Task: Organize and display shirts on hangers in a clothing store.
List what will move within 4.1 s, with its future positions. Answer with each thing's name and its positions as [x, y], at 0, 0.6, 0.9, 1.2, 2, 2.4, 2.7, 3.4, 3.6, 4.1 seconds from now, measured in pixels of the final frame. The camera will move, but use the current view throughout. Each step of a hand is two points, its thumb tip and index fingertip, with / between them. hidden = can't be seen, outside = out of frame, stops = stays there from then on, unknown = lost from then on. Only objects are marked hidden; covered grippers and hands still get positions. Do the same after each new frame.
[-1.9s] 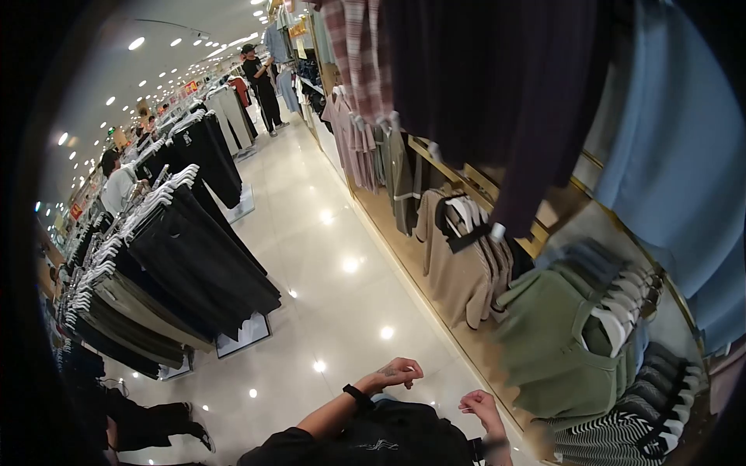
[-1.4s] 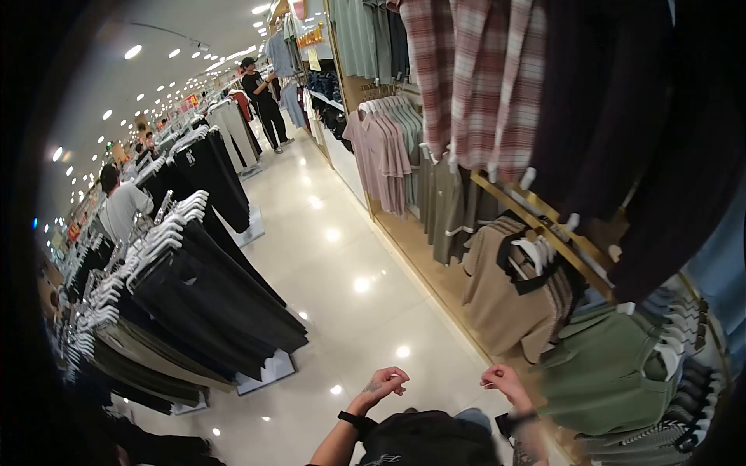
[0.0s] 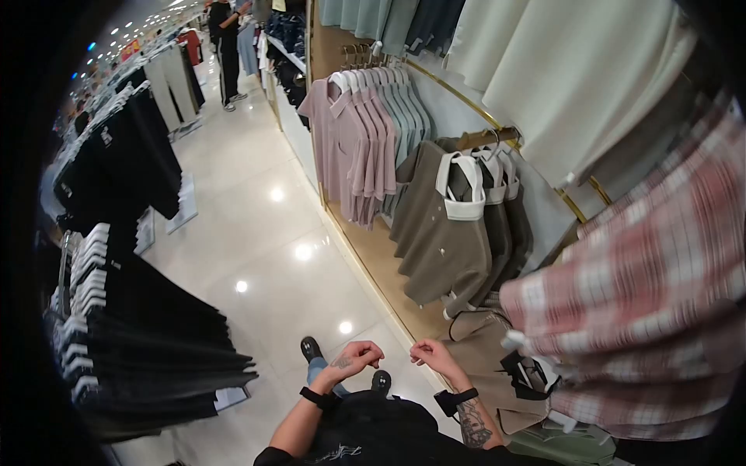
pink polo shirt: [336, 146] [336, 146] [336, 146] [336, 146] [306, 146] [305, 152] [310, 155] [300, 153] [305, 148] [300, 203]
pink polo shirt: [368, 134] [368, 134] [368, 134] [350, 120] [336, 117] [334, 120] [337, 124] [333, 120] [336, 120] [333, 171]
pink polo shirt: [379, 130] [379, 130] [379, 130] [362, 114] [347, 114] [345, 118] [347, 120] [346, 114] [348, 113] [346, 166]
pink polo shirt: [387, 126] [387, 126] [387, 126] [387, 126] [387, 126] [387, 126] [365, 125] [358, 110] [360, 106] [358, 159]
pale blue-grey polo shirt: [396, 122] [396, 122] [396, 122] [396, 122] [396, 122] [396, 122] [396, 122] [396, 122] [379, 125] [371, 135]
left hand: [379, 355]/[382, 360] [288, 239]/[294, 243] [356, 149]/[358, 150] [378, 140]/[387, 129] [357, 128]/[359, 123] [348, 131]/[355, 125] [364, 136]/[379, 122] [363, 132]/[364, 129] [365, 133]/[364, 131] [356, 134]/[370, 129]
right hand: [412, 349]/[411, 350] [369, 245]/[372, 247] [451, 123]/[454, 110] [470, 126]/[471, 117] [477, 136]/[480, 125] [485, 149]/[488, 137] [487, 153]/[489, 139] [483, 156]/[486, 140] [479, 148]/[480, 134] [478, 144]/[479, 131]

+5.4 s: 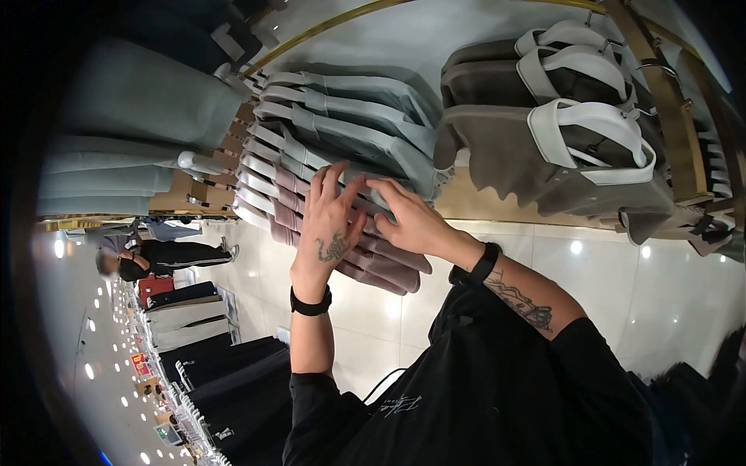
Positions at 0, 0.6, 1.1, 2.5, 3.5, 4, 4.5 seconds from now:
pink polo shirt: [356, 274] [361, 273] [358, 277] [353, 274] [362, 272] [289, 242] [285, 244]
pink polo shirt: [373, 262] [375, 260] [370, 263] [366, 260] [371, 255] [293, 220] [298, 226]
pink polo shirt: [382, 248] [389, 246] [384, 250] [377, 247] [382, 240] [293, 203] [325, 215]
pink polo shirt: [301, 188] [396, 233] [384, 235] [387, 232] [393, 224] [302, 187] [339, 187]
pale blue-grey polo shirt: [305, 171] [381, 214] [302, 174] [389, 219] [371, 193] [330, 174] [332, 164]
pale blue-grey polo shirt: [315, 158] [376, 197] [309, 160] [392, 204] [370, 174] [338, 151] [334, 140]
pale blue-grey polo shirt: [361, 136] [354, 145] [322, 147] [391, 191] [360, 152] [334, 132] [357, 118]
pale blue-grey polo shirt: [364, 112] [364, 112] [364, 112] [386, 173] [353, 131] [335, 110] [355, 104]
pale blue-grey polo shirt: [367, 89] [367, 89] [367, 89] [361, 97] [352, 115] [351, 90] [351, 90]
left hand: [357, 213]/[361, 174] [360, 207]/[365, 173] [351, 187]/[358, 159] [356, 181]/[374, 154] [344, 227]/[355, 196] [344, 239]/[345, 206] [338, 256]/[333, 238]
right hand: [380, 215]/[369, 180] [388, 181]/[378, 144] [383, 209]/[368, 174] [398, 123]/[392, 102] [377, 153]/[384, 116] [354, 179]/[348, 127] [370, 187]/[353, 154]

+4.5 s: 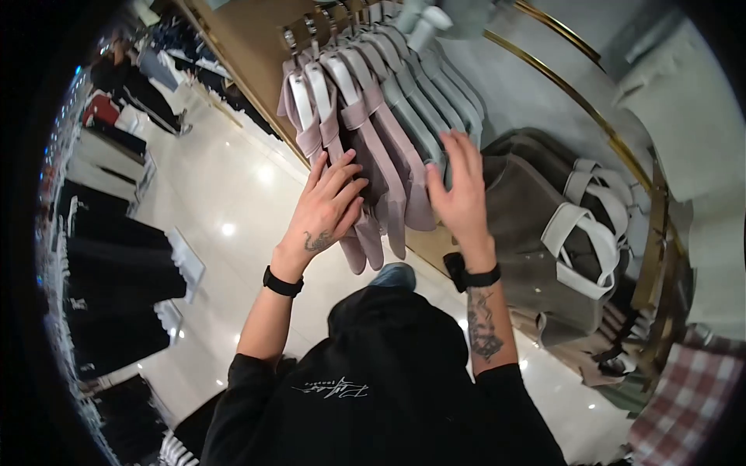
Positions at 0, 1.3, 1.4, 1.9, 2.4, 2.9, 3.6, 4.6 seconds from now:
pink polo shirt: [315, 151] [304, 154] [303, 145] [330, 163] [353, 167] stops
pink polo shirt: [335, 146] [359, 155] [360, 156] [374, 158] stops
pink polo shirt: [375, 157] [381, 133] [384, 139] [398, 151] stops
pink polo shirt: [399, 146] [403, 127] [405, 135] [416, 144] stops
brown polo with white collar: [536, 239] [536, 239] [536, 239] [536, 239] [536, 239] [522, 259] [516, 279] [518, 272]
dark brown polo with white collar: [542, 172] [542, 172] [542, 172] [542, 172] [542, 172] [542, 172] [542, 172] [527, 226]
left hand: [356, 199]/[366, 180] [307, 222]/[315, 211] [308, 222]/[317, 213] [358, 235]/[373, 230] [462, 278]/[477, 274] [529, 204]/[556, 179] [485, 282]/[501, 266] [514, 223]/[530, 206]
right hand: [432, 167]/[446, 135] [392, 197]/[395, 162] [387, 205]/[391, 170] [499, 275]/[516, 254] [568, 329]/[588, 317] [576, 340]/[588, 329] [501, 283]/[513, 258] [508, 275]/[524, 237]

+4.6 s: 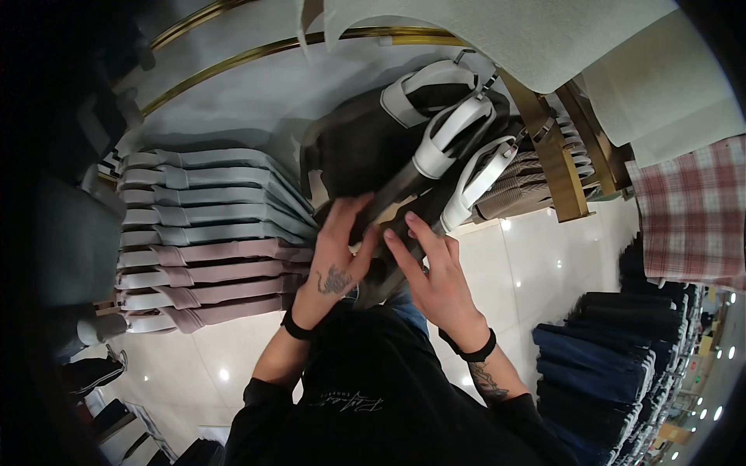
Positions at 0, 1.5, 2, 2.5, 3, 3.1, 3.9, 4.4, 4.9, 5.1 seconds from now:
brown polo with white collar: [425, 221] [422, 216] [413, 209] [411, 197] [410, 202] [425, 201] stops
dark brown polo with white collar: [390, 198] [410, 201] [403, 185] [389, 183] [456, 214] [456, 214] hidden hidden hidden hidden
dark brown polo with white collar: [356, 146] [385, 181] [380, 167] [393, 161] [454, 180] [454, 180] hidden hidden hidden hidden
left hand: [372, 226]/[371, 198] [376, 209]/[379, 198] [367, 222]/[360, 207] [361, 214]/[361, 183] [432, 276]/[438, 254] [478, 307]/[485, 289] [591, 371]/[596, 373] [601, 296]/[601, 295] [610, 258]/[608, 254] [608, 227]/[606, 221]
right hand: [414, 272]/[392, 235] [415, 273]/[393, 240] [409, 273]/[410, 257] [417, 289]/[420, 281] [449, 309]/[444, 312] [469, 314]/[466, 311] [570, 352]/[574, 342] [596, 302]/[594, 300] [616, 270]/[614, 267] [614, 262]/[612, 259]

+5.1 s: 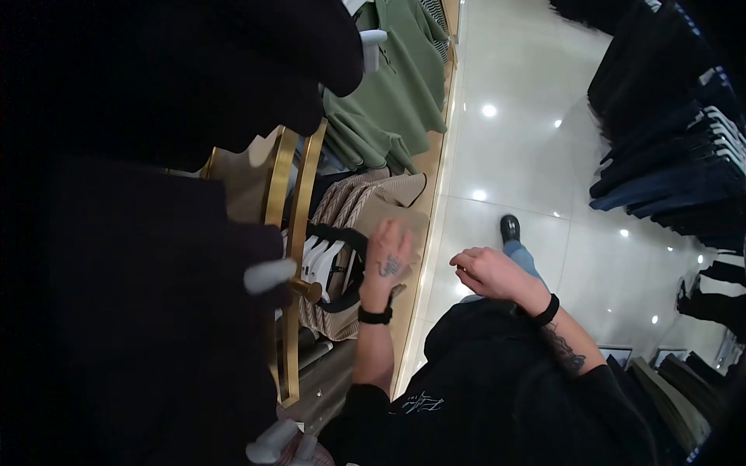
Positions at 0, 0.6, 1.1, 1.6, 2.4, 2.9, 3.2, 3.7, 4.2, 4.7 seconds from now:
beige polo with black collar: [396, 239] [389, 255] [384, 260] [390, 271] [380, 274] [384, 266] [393, 239] [379, 234] [391, 244] [398, 222]
beige polo with black collar: [359, 200] [385, 191] [395, 195] [412, 210] [421, 194] [417, 180] [417, 157] [389, 145] stops
beige polo with black collar: [346, 195] [346, 195] [377, 186] [401, 201] [404, 182] [411, 149] [396, 114] stops
left hand: [407, 236]/[402, 224] [386, 205]/[379, 196] [358, 190]/[345, 185] [373, 214]/[363, 207] [357, 216]/[350, 206] [371, 209]/[364, 197] [391, 206]/[377, 193] [354, 201]/[349, 183] [359, 213]/[349, 193] [366, 200]/[355, 183]
right hand: [460, 273]/[458, 265] [418, 209]/[402, 190] [408, 232]/[384, 215] [410, 244]/[389, 229] [407, 232]/[375, 216] [407, 230]/[379, 210] [410, 207]/[395, 191] [421, 199]/[412, 189] [423, 192]/[418, 185] [439, 166]/[435, 157]

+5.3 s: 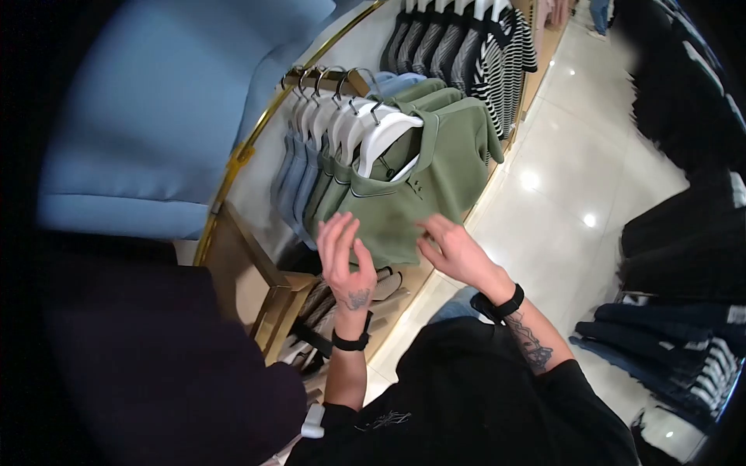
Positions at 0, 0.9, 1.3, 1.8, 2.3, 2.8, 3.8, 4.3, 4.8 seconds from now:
green polo shirt: [420, 192] [411, 201] [416, 196] [421, 185] [424, 186] [435, 198] [413, 200] [435, 188] [442, 191]
left hand: [354, 240]/[355, 221] [353, 199]/[340, 183] [396, 180]/[389, 173] [393, 179]/[385, 176] [359, 213]/[343, 203] [420, 255]/[394, 237] [379, 191]/[377, 172] [488, 132]/[493, 121] [480, 137]/[485, 122]
right hand: [424, 242]/[419, 223] [411, 183]/[391, 165] [429, 177]/[404, 157] [435, 159]/[420, 156] [370, 104]/[342, 51] [386, 125]/[372, 114] [437, 141]/[426, 112] [497, 148]/[496, 138] [489, 115]/[485, 105]

